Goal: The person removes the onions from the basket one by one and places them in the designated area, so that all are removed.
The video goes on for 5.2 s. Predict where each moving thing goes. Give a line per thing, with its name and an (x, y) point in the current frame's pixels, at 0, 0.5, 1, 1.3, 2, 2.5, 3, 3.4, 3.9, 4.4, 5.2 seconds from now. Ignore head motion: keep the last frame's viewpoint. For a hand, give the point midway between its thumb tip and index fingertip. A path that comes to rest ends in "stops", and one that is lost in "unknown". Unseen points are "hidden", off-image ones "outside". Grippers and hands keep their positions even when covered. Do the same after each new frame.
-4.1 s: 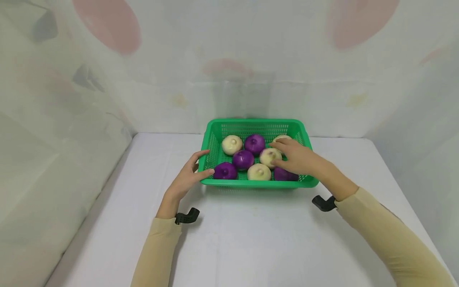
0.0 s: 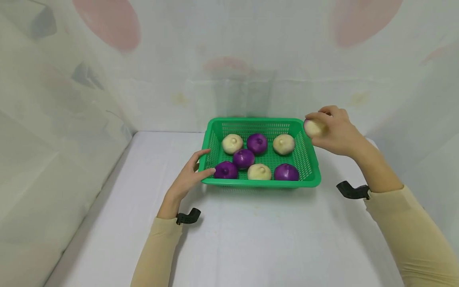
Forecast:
white onion: (316, 128) (322, 128) (322, 136) (320, 142) (318, 148) stops
right hand: (307, 129) (314, 128) (315, 136) (310, 141) (307, 146) (313, 140) (316, 135) (311, 132) (300, 139) (288, 152) (278, 166)

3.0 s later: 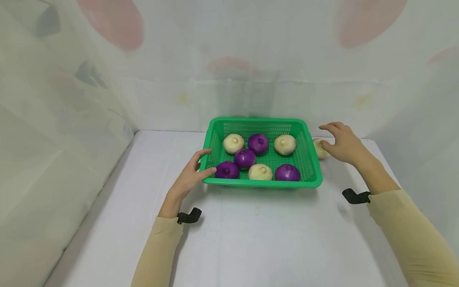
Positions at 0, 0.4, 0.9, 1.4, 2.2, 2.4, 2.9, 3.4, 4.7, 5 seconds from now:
purple onion: (288, 174) (288, 174) (288, 174) (288, 174) (288, 174) (288, 174) (286, 172) (282, 170) (289, 155) (297, 150)
right hand: (317, 135) (313, 132) (302, 140) (290, 152) (280, 166) (279, 169) (275, 172) (270, 170) (280, 157) (288, 153)

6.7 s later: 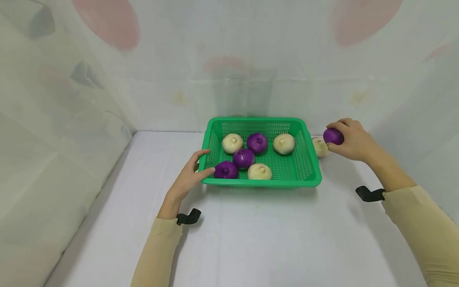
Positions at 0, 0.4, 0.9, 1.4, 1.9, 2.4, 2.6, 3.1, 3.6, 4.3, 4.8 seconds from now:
purple onion: (334, 136) (341, 137) (343, 136) (341, 144) (340, 148) (344, 149) stops
right hand: (324, 136) (332, 135) (335, 135) (334, 143) (332, 147) (332, 145) (334, 140) (328, 131) (316, 129) (303, 134) (288, 137)

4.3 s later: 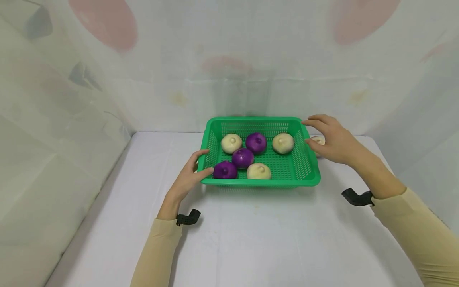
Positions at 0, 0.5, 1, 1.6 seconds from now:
right hand: (302, 133) (287, 137) (273, 140) (254, 150)

